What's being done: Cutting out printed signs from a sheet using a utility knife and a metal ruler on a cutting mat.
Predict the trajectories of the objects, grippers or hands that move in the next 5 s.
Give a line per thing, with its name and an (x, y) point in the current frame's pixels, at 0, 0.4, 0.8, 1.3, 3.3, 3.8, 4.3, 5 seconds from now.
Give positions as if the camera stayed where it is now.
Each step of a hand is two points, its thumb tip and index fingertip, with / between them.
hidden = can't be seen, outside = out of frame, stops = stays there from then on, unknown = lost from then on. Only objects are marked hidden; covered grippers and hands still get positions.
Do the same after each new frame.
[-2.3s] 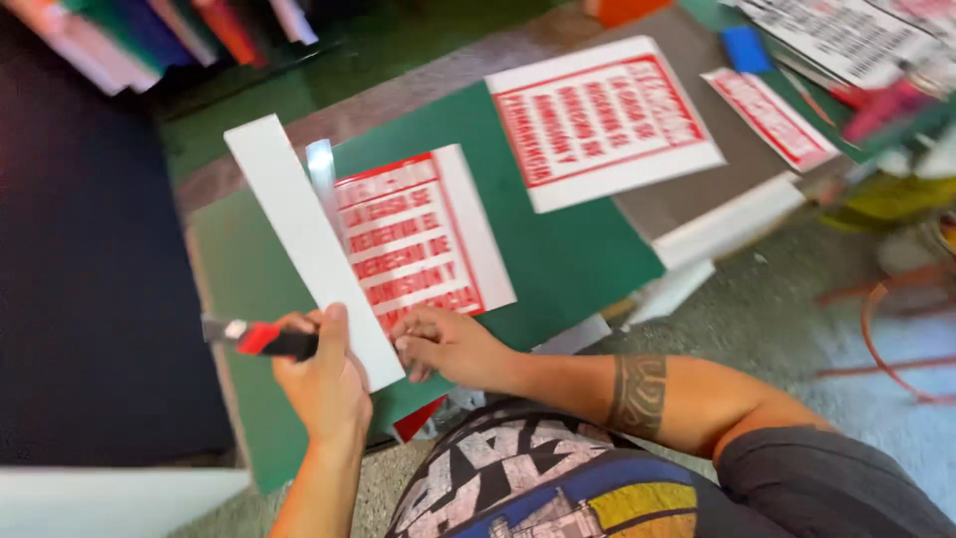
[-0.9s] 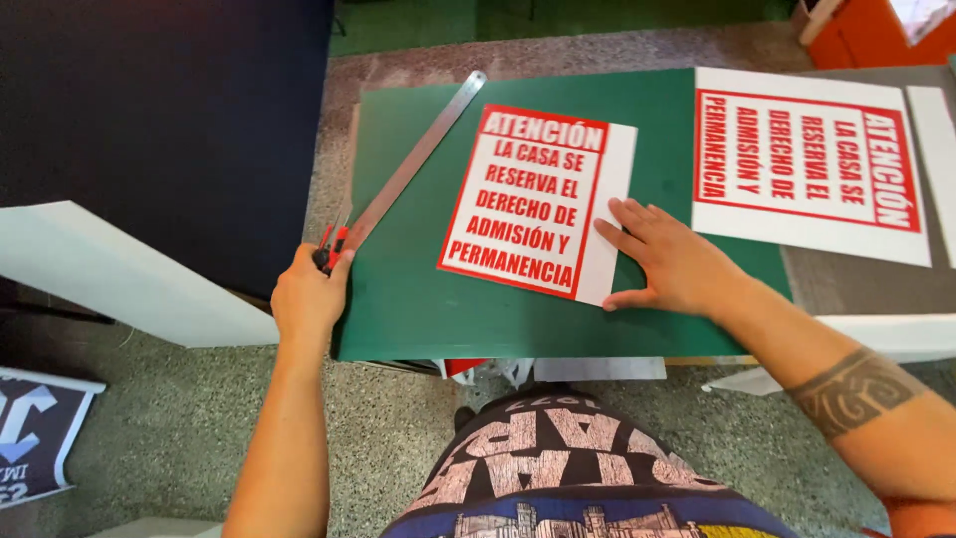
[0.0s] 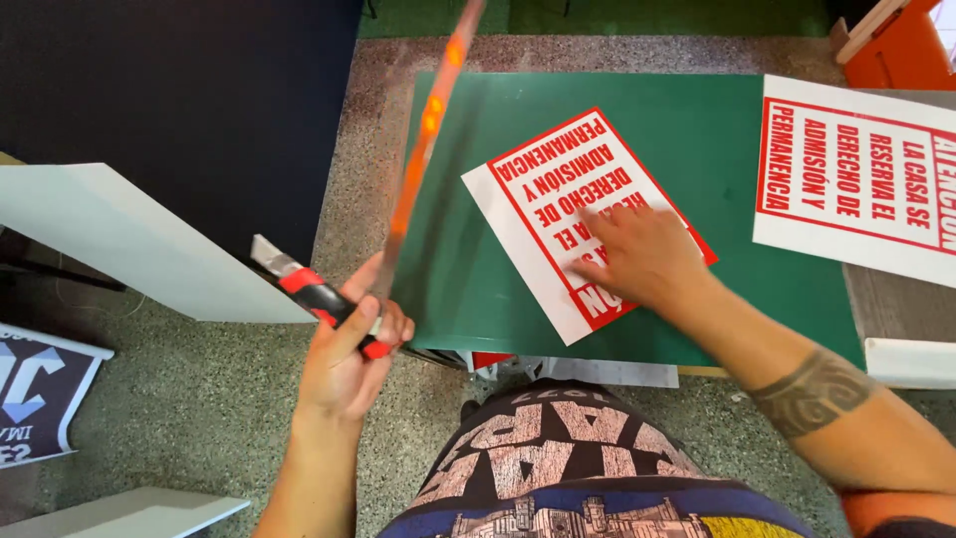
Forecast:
red and black utility knife: (317, 296) (415, 259) (548, 277) (554, 331) hidden (557, 327) stops
metal ruler: (424, 146) (490, 163) (554, 179) (545, 195) hidden (542, 202) (542, 193) (542, 189)
red and white ATENCIÓN sign: (587, 221) (596, 183) (596, 196) stops
left hand: (372, 300)/(379, 256) (464, 264)/(458, 232) (522, 299)/(524, 249) (540, 331)/(535, 308) unknown
right hand: (566, 267)/(592, 225) (537, 230)/(574, 182) (559, 243)/(575, 198) (549, 170)/(557, 138) (546, 134)/(532, 108) (553, 185)/(561, 136) (553, 177)/(562, 131) (555, 175)/(563, 133)

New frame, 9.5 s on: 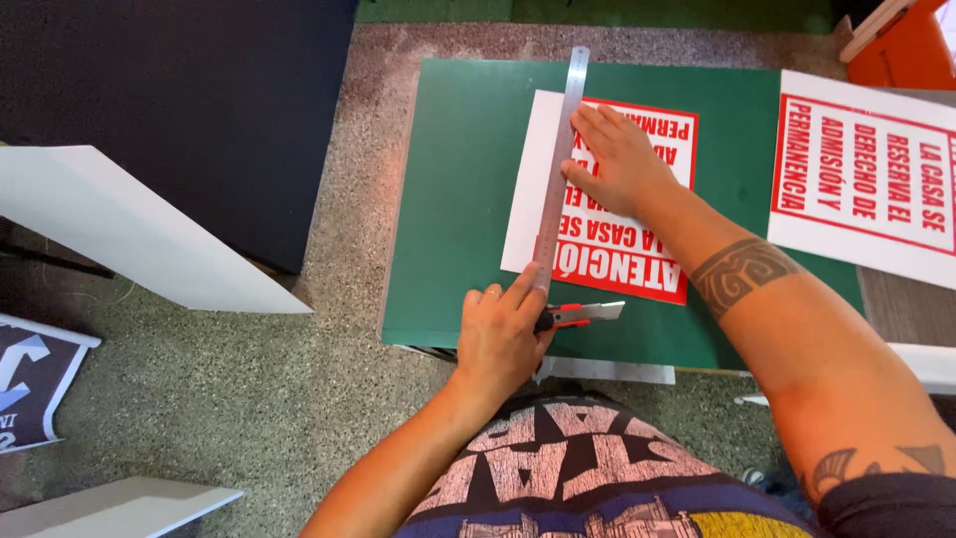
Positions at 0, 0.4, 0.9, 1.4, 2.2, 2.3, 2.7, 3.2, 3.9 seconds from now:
red and black utility knife: (569, 315) (570, 312) (571, 313) (573, 315) (543, 106) (550, 105) (569, 100) (574, 102) (559, 173)
left hand: (545, 325)/(540, 293) (551, 321)/(539, 297) (551, 319)/(540, 299) (549, 318)/(540, 297) (542, 127)/(532, 101) (553, 122)/(544, 94) (577, 126)/(567, 104) (583, 129)/(572, 109) (566, 215)/(555, 184)
right hand: (567, 165)/(576, 122) (566, 161)/(576, 112) (564, 162)/(575, 113) (553, 212)/(579, 153) (549, 238)/(570, 138) (550, 239)/(569, 141) (556, 233)/(569, 138) (571, 221)/(567, 141) (558, 231)/(566, 141)

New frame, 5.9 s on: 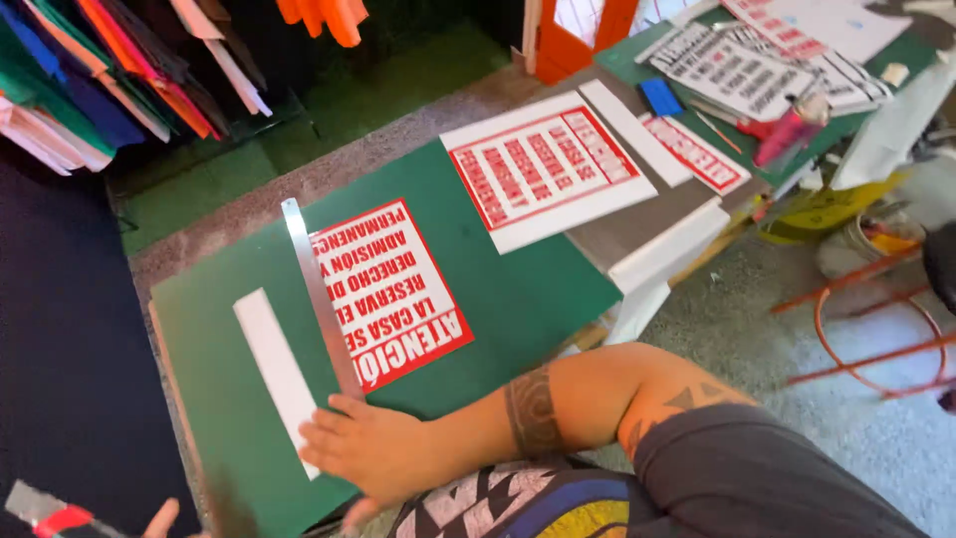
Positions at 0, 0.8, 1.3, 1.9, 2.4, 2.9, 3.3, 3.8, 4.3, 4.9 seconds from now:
red and black utility knife: hidden (205, 445) (225, 457) (252, 473) (307, 408) (300, 401) (306, 406) (309, 396) (284, 433) (284, 433)
metal ruler: (324, 302) (324, 302) (324, 302) (324, 302) (303, 292) (287, 291) (301, 290) (347, 286) stops
red and white ATENCIÓN sign: (388, 293) (388, 293) (388, 293) (388, 293) (401, 287) (477, 317) (556, 266) (540, 297) (431, 308) (354, 210)
red and white ATENCIÓN sign: (547, 167) (547, 167) (547, 167) (547, 167) (547, 167) (547, 167) (547, 167) (547, 167) (618, 209) (563, 228)
narrow white offcut strip: (279, 377) (663, 87) (659, 102) (654, 113) stops
right hand: (352, 525)/(304, 450) (718, 123)/(704, 115) (721, 141)/(704, 127) (615, 229)/(611, 220) (484, 408)/(455, 348) (576, 346)/(557, 343) (627, 238)/(641, 214) (609, 210)/(580, 183) (588, 266)/(594, 222) (556, 361)/(544, 291)

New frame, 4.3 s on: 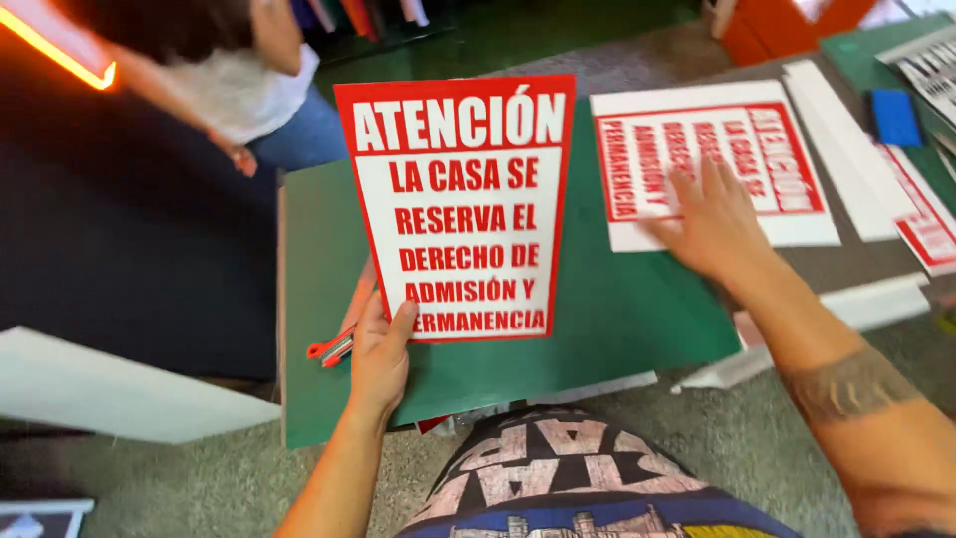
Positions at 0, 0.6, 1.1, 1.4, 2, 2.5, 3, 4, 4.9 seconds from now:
red and black utility knife: (336, 348) (336, 348) (336, 348) (336, 348) (336, 348) (336, 348) (336, 348) (336, 348) (486, 133)
metal ruler: (358, 299) (358, 299) (358, 299) (358, 299) (358, 299) (358, 299) (267, 163) (188, 181) (204, 236)
red and white ATENCIÓN sign: (463, 212) (407, 76) (566, 79) (774, 86) (757, 100) stops
red and white ATENCIÓN sign: (711, 164) (641, 170) (498, 212) (542, 184) (519, 207) (551, 194) (509, 181) (429, 199) (429, 199)
left hand: (413, 299)/(411, 282) (383, 175)/(383, 160) (508, 277)/(496, 210) (534, 338)/(530, 260) (511, 311)/(523, 295) (300, 230)/(270, 214) (276, 190)/(247, 177) (192, 163)/(191, 181) (226, 218)/(219, 218)
right hand: (646, 224)/(675, 174) (569, 314)/(586, 238) (687, 140)/(685, 121) (865, 119)/(858, 110) (616, 259)/(596, 317) (644, 189)/(647, 154) (514, 277)/(518, 210) (346, 300)/(340, 244) (496, 156)/(503, 172)

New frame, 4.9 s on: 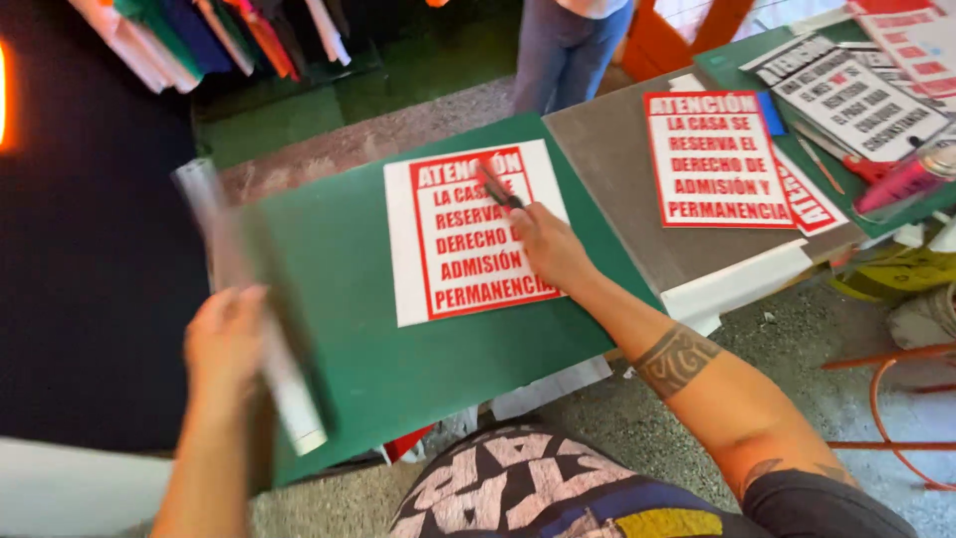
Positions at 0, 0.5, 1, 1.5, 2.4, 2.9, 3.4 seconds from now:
red and black utility knife: (503, 194) (449, 236) (383, 323) (411, 406) stops
metal ruler: (251, 306) (388, 272) (366, 285) (351, 292) (321, 290) stops
left hand: (265, 293)/(255, 295) (406, 263)/(395, 263) (372, 328)/(381, 301) (393, 414)/(382, 392) (380, 398)/(367, 396) stops
right hand: (510, 215)/(515, 230) (457, 264)/(466, 260) (396, 276)/(409, 305) (374, 243)/(380, 227) (354, 265)/(357, 225) stops

